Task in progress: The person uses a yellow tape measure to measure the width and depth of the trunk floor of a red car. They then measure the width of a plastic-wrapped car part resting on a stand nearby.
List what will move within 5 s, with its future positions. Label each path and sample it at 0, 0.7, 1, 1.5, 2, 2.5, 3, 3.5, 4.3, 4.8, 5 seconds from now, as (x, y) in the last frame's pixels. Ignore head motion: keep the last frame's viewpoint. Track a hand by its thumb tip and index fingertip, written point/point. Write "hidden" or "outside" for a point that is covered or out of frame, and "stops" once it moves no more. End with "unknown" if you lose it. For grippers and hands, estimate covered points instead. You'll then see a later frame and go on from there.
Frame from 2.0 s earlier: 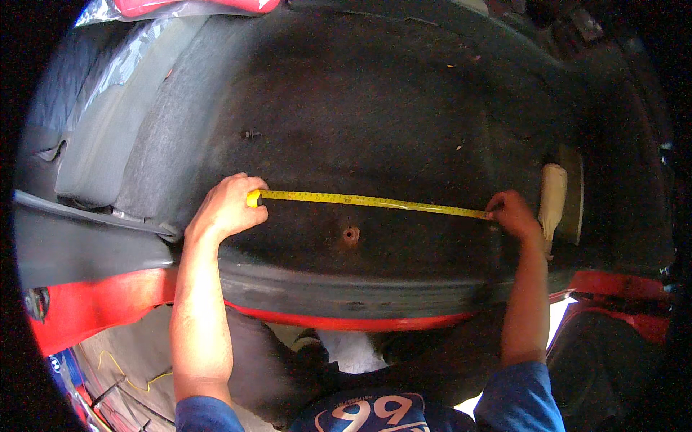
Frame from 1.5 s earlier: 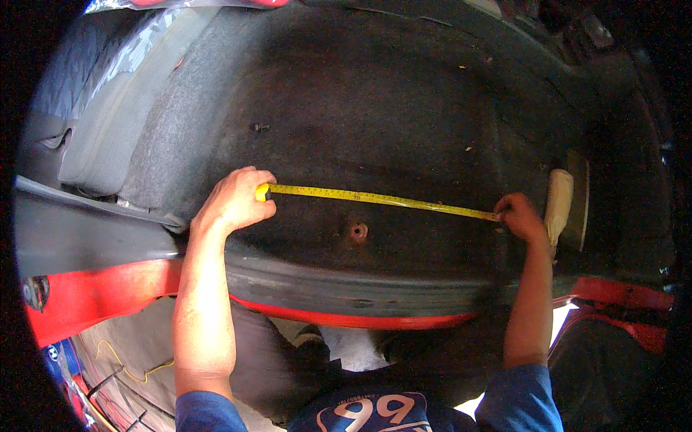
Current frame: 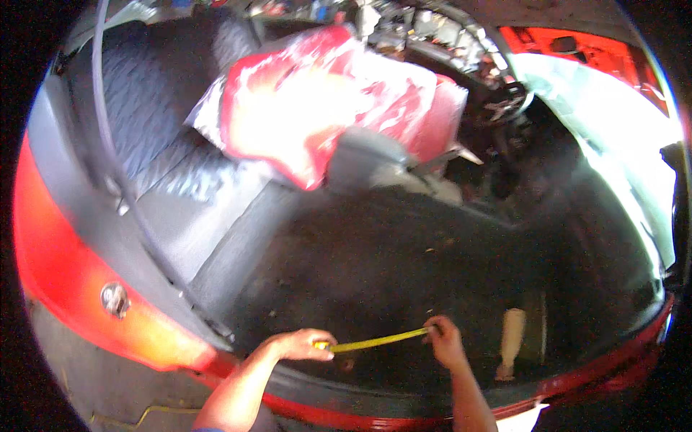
yellow tape measure: (322, 346) (328, 358) (317, 357) (337, 354) outside outside outside outside hidden hidden hidden
left hand: (332, 359)/(334, 346) (335, 368)/(333, 355) (325, 362)/(323, 339) (354, 360)/(340, 353) outside outside outside outside unknown
right hand: (430, 329)/(427, 325) (625, 294)/(611, 277) unknown

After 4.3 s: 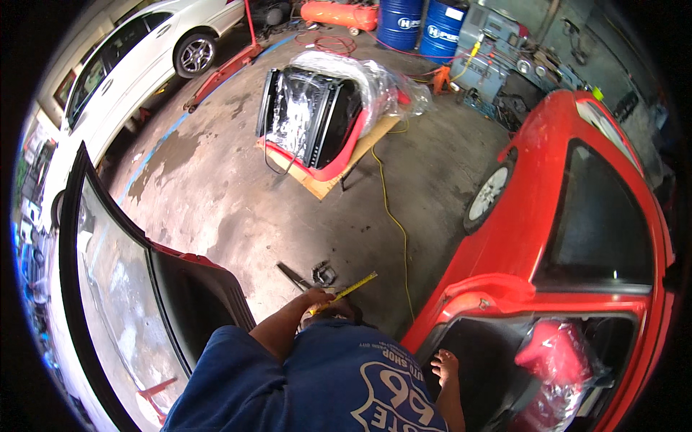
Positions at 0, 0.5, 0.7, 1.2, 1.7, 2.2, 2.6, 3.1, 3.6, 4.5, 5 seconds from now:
yellow tape measure: (321, 306) (293, 287) (289, 301) (321, 273) (313, 195) (322, 146) (334, 123) (345, 107) (351, 107) (358, 100) (358, 100)
left hand: (334, 298)/(326, 300) (299, 276)/(297, 285) (294, 290)/(288, 302) (321, 268)/(321, 282) (307, 182)/(312, 187) (309, 139)/(313, 143) (253, 149)/(256, 149) (278, 137)/(280, 138) stops
right hand: (439, 353)/(439, 351) (419, 317)/(418, 316) (429, 287)/(430, 287) (413, 188)/(414, 191) (347, 157)/(345, 163) (311, 132)/(307, 143) (321, 121)/(328, 128) (329, 104)/(336, 113) (337, 103)/(344, 112) (345, 96)/(353, 102) (345, 97)/(354, 99)

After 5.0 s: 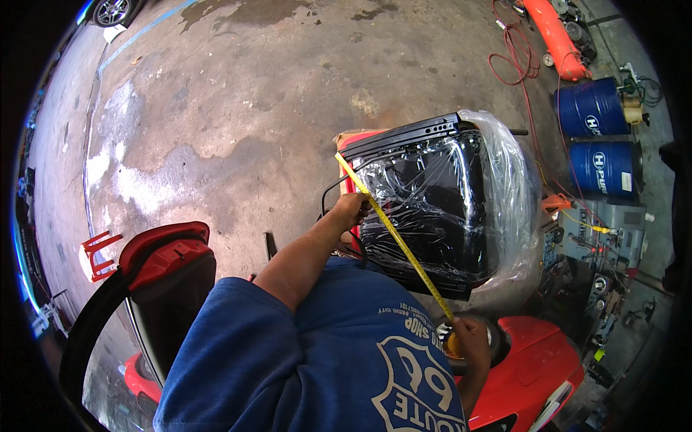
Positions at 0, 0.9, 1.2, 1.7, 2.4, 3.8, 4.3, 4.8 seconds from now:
left hand: (369, 195)/(371, 201) (359, 193)/(361, 198) (331, 205)/(333, 210) (359, 186)/(364, 193) (369, 191)/(374, 197) stops
right hand: (457, 320)/(456, 334) (461, 317)/(455, 324) (460, 317)/(454, 325) (454, 324)/(448, 333) (462, 326)/(457, 334) (463, 307)/(463, 308) (457, 310)/(456, 313) (457, 312)/(455, 316)

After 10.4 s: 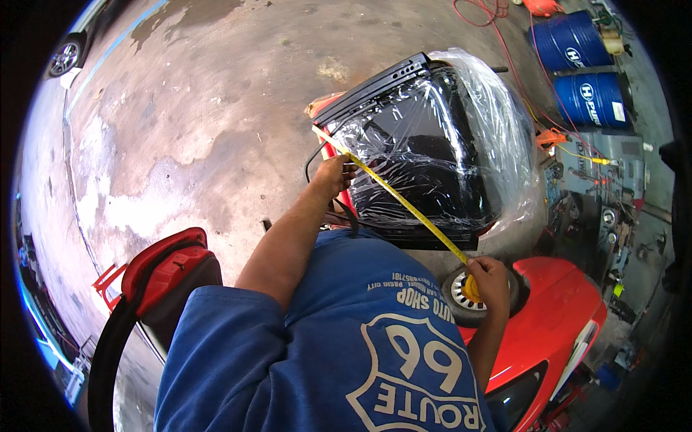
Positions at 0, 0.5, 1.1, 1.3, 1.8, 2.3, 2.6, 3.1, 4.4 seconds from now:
yellow tape measure: (472, 287) (471, 286) (464, 283) (465, 283) (470, 287) (466, 285) (467, 284) (467, 281) (475, 270)
left hand: (348, 156)/(353, 160) (346, 155)/(352, 159) (342, 147)/(347, 151) (342, 148)/(347, 153) (343, 149)/(347, 154) (337, 144)/(343, 150) (337, 143)/(342, 149) (283, 190)/(290, 198) (304, 273)/(307, 273)
right hand: (471, 263)/(470, 268) (469, 260)/(469, 266) (461, 257)/(460, 260) (462, 257)/(463, 259) (465, 261)/(467, 270) (465, 259)/(465, 268) (465, 258)/(466, 268) (464, 255)/(462, 260) (469, 244)/(464, 245)

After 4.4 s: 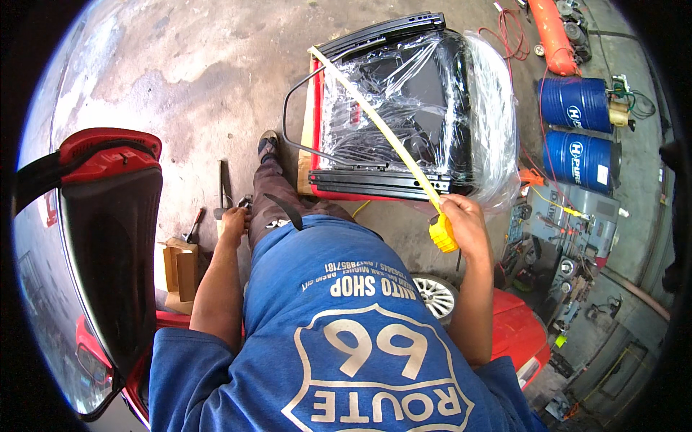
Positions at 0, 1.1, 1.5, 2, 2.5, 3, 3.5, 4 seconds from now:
left hand: (245, 210)/(249, 212) (250, 209)/(252, 212) (249, 210)/(251, 213) (250, 210)/(252, 212) (250, 209)/(252, 211) (250, 204)/(250, 205) (289, 159)/(290, 161) (249, 190)/(251, 192)

